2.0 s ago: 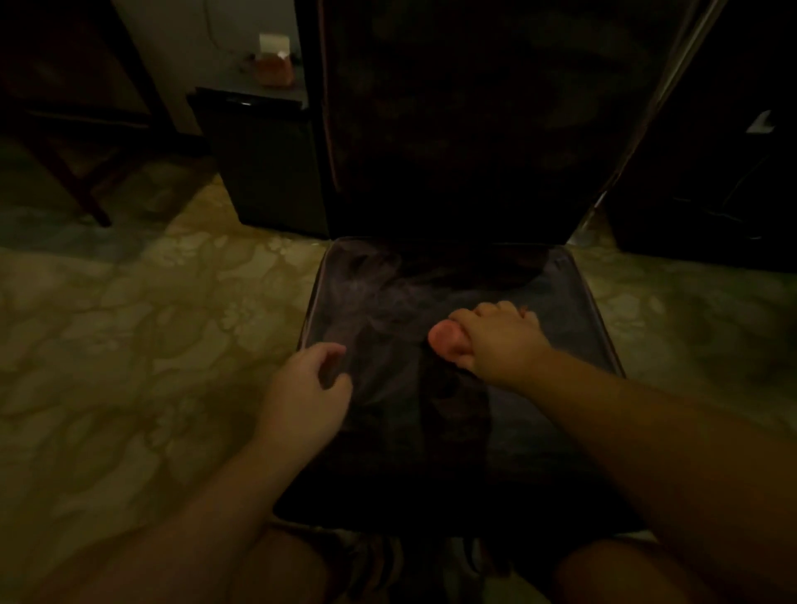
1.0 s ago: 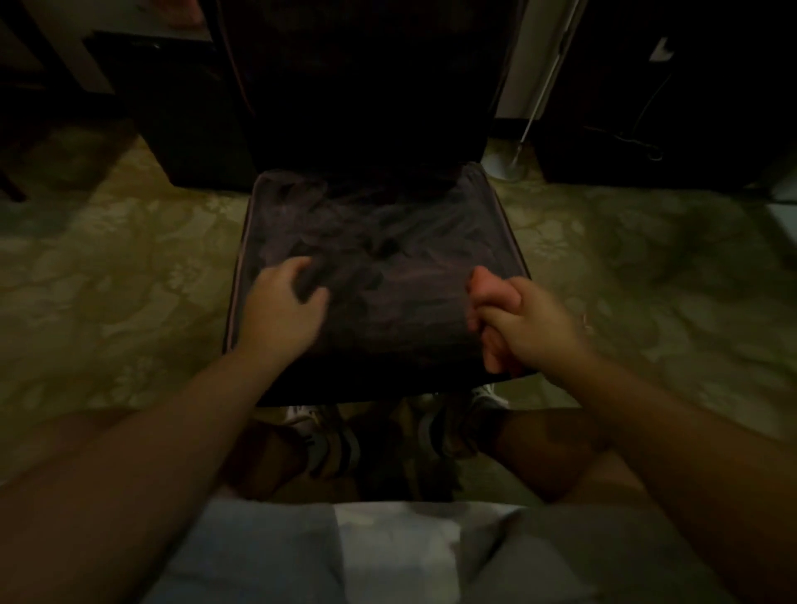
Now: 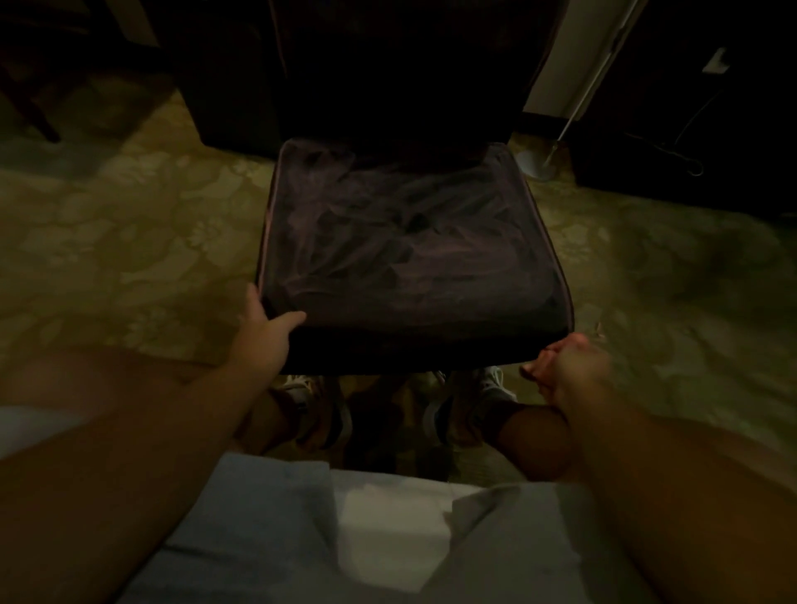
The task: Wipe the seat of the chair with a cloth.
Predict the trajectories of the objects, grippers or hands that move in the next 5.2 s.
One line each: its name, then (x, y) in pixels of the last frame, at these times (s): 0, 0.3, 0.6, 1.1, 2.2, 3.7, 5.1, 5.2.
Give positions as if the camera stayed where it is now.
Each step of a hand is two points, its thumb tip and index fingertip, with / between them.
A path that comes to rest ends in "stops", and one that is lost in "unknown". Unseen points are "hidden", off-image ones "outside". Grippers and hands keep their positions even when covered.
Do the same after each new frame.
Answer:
orange-pink cloth: (552, 360) (555, 348) (522, 333) (523, 328) (462, 347) (502, 396) (528, 372) (504, 360)
black swivel chair: (411, 239) (412, 240) (411, 239) (413, 242) (408, 245) (416, 232) (419, 225) (419, 222)
left hand: (299, 313)/(253, 286) (300, 315)/(268, 284) (297, 317)/(272, 285) (313, 328)/(304, 296) (348, 338)/(347, 341) (354, 323)/(361, 322) (332, 315)/(328, 307) (332, 315)/(329, 306)
right hand: (565, 358)/(557, 358) (554, 337)/(557, 341) (518, 330)/(529, 333) (517, 324)/(531, 325) (464, 342)/(473, 344) (505, 383)/(514, 383) (538, 348)/(547, 352) (508, 341)/(523, 355)

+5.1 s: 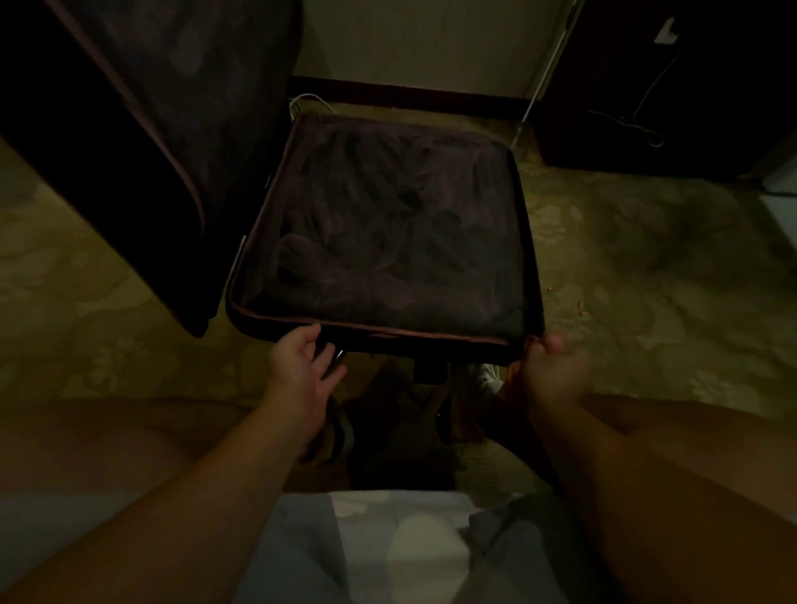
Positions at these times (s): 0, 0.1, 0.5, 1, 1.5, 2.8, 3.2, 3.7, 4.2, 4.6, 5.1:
orange-pink cloth: (523, 365) (498, 357) (508, 349) (486, 336) (510, 327) (441, 330) (430, 326) (388, 334) (356, 339) (294, 357) (472, 331)
left hand: (315, 333)/(309, 323) (314, 332)/(310, 321) (318, 334)/(314, 325) (320, 340)/(293, 325) (313, 348)/(292, 323) (321, 359)/(298, 338) (333, 365)/(309, 341) (294, 360)/(290, 349) (280, 355)/(298, 350) (282, 354)/(311, 343) (345, 324)/(301, 336)
right hand: (531, 340)/(540, 343) (500, 336)/(516, 349) (507, 335)/(516, 345) (486, 334)/(496, 337) (499, 323)/(503, 325) (422, 332)/(437, 335) (413, 330)/(432, 330) (379, 341)/(403, 341) (349, 353)/(369, 340) (292, 356)/(310, 354) (459, 336)/(477, 337)

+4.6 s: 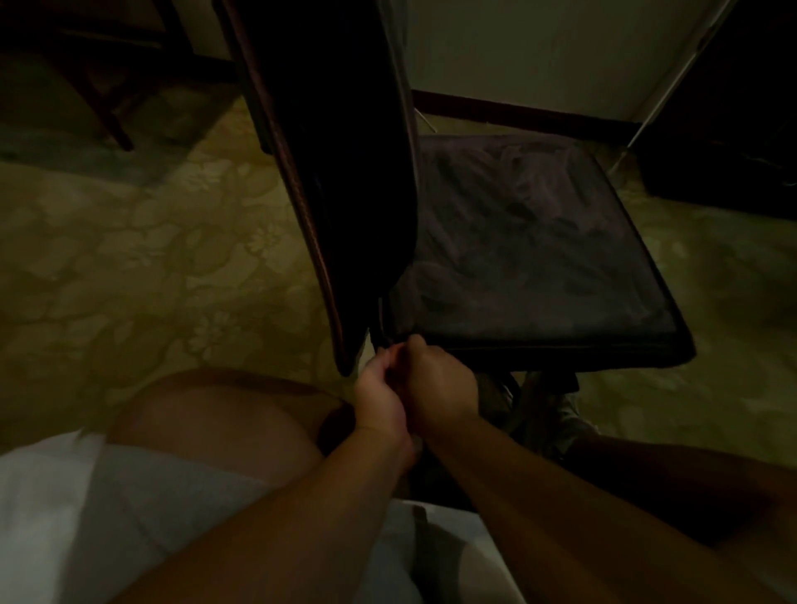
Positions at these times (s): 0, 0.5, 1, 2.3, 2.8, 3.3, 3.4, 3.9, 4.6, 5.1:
orange-pink cloth: (396, 360) (580, 364) (624, 369) (535, 486) (528, 475) (508, 448) (480, 467) (482, 439) (475, 407) (549, 381)
black swivel chair: (518, 243) (508, 240) (511, 256) (468, 264) (466, 259) (466, 251) (467, 250) (469, 252) (492, 248) (492, 245)
left hand: (391, 357)/(418, 350) (454, 337)/(401, 341) (452, 329)/(428, 292) (475, 385)/(471, 402) (463, 378)/(452, 409) (409, 366)/(398, 387) (408, 366)/(394, 386) (413, 367)/(375, 371) (460, 373)/(451, 356) (488, 383)/(469, 360)
right hand: (395, 360)/(410, 360) (565, 367)/(585, 371) (625, 345)/(631, 340) (513, 430)/(503, 452) (516, 430)/(509, 443) (498, 404)/(491, 424) (464, 422)/(458, 442) (476, 393)/(465, 418) (476, 363)/(462, 385) (554, 335)/(540, 354)

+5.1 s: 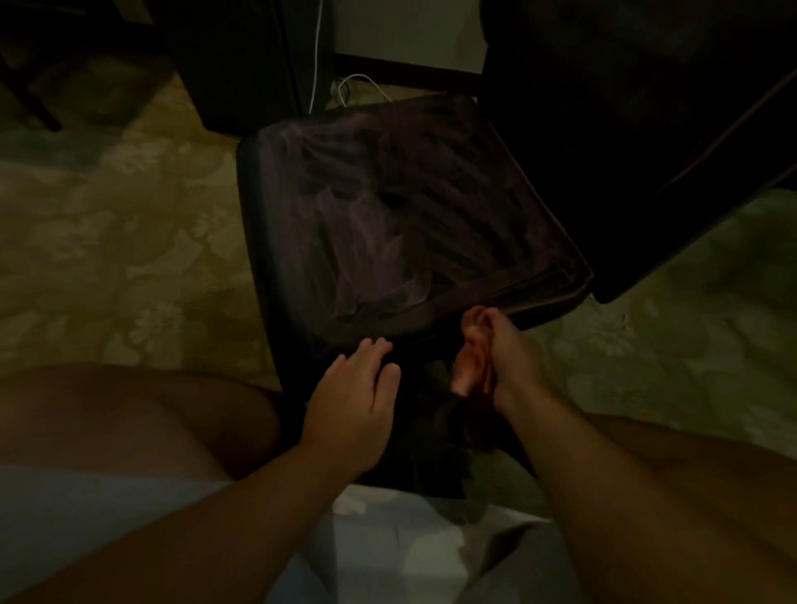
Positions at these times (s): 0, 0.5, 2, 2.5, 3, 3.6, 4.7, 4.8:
orange-pink cloth: (473, 356) (482, 367) (555, 342) (543, 310) (563, 265) (516, 294) (452, 279) (400, 334)
black swivel chair: (398, 218) (401, 219) (402, 232) (413, 236) (414, 235) (415, 235) (407, 228) (409, 229)
left hand: (392, 363)/(387, 339) (412, 362)/(392, 334) (516, 376)/(499, 326) (320, 291)/(291, 254) (292, 283)/(258, 289) (289, 280)/(259, 284) (314, 296)/(272, 287) (307, 293)/(272, 284)
right hand: (476, 310)/(465, 329) (479, 317)/(473, 333) (546, 310)/(550, 326) (534, 322)/(549, 309) (556, 272)/(565, 271) (525, 314)/(529, 292) (449, 295)/(465, 285) (412, 365)/(418, 338)

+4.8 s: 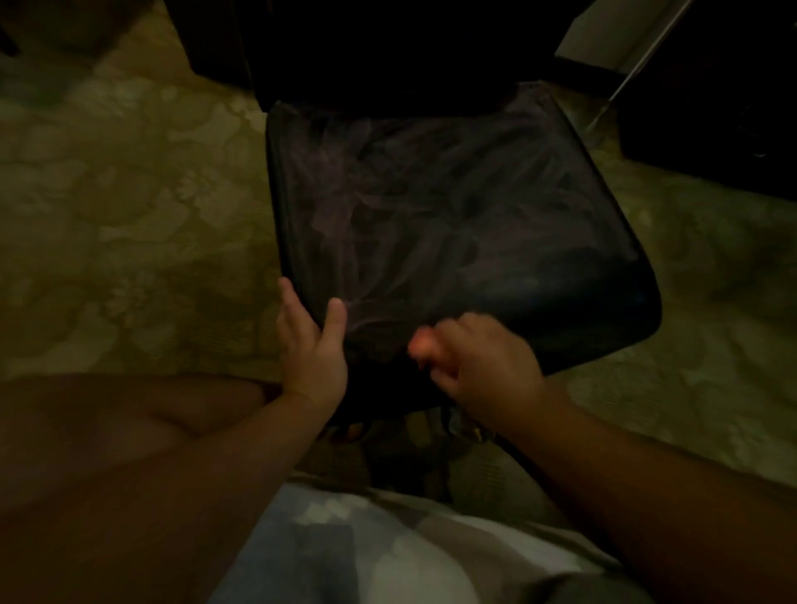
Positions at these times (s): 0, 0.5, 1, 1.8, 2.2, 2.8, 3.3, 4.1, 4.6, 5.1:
orange-pink cloth: (426, 346) (414, 349) (384, 350) (317, 329) (493, 331) (565, 315) (596, 283) (534, 284) (532, 241) (505, 224)
left hand: (331, 299)/(283, 277) (325, 295)/(289, 276) (309, 292)/(312, 284) (289, 288)/(337, 298) (294, 270)/(290, 264) (409, 334)/(409, 277) (398, 335)/(404, 282) (388, 333)/(380, 291) (329, 312)/(269, 209) (346, 331)/(277, 237)
right hand: (436, 380)/(446, 352) (426, 376)/(435, 344) (395, 369)/(408, 343) (327, 354)/(333, 331) (497, 354)/(509, 342) (569, 336)/(583, 323) (586, 298)/(599, 300) (532, 304)/(557, 302) (526, 250)/(551, 258) (498, 234)/(521, 238)

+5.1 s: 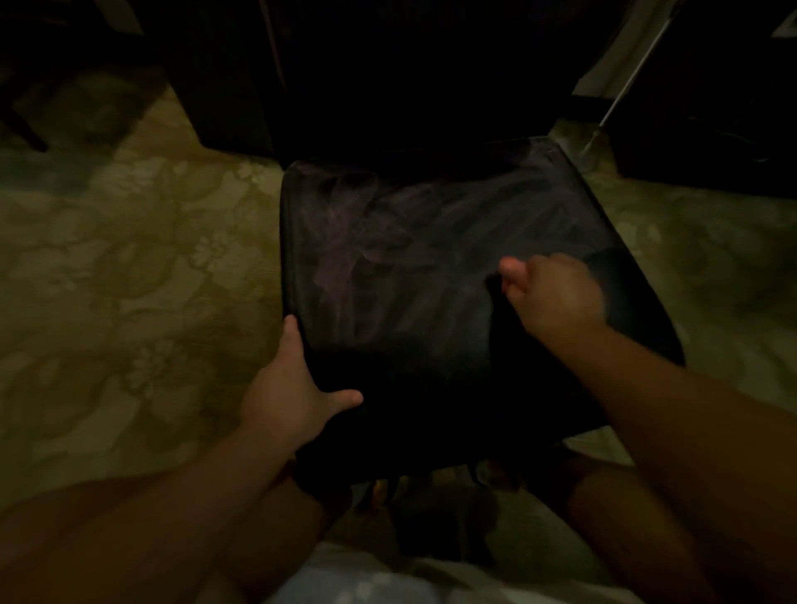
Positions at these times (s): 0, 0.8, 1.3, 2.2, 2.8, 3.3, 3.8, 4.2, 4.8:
orange-pink cloth: (513, 273) (446, 295) (371, 295) (372, 333) (564, 323) (593, 366) (605, 317) (558, 322) (513, 288)
black swivel chair: (458, 289) (457, 288) (459, 280) (465, 289) (450, 301) (446, 354) (451, 350) (450, 344) (448, 332)
left hand: (363, 398)/(288, 309) (356, 394)/(288, 310) (311, 402)/(299, 314) (324, 391)/(281, 310) (460, 398)/(453, 328) (448, 482)/(447, 402) (456, 466)/(454, 393) (476, 452)/(470, 376) (327, 381)/(279, 280)
right hand: (507, 283)/(531, 285) (444, 306)/(467, 304) (366, 311)/(390, 304) (376, 357)/(391, 338) (567, 338)/(567, 319) (601, 388)/(598, 366) (613, 330)/(617, 324) (564, 340)/(558, 327) (517, 304)/(526, 295)

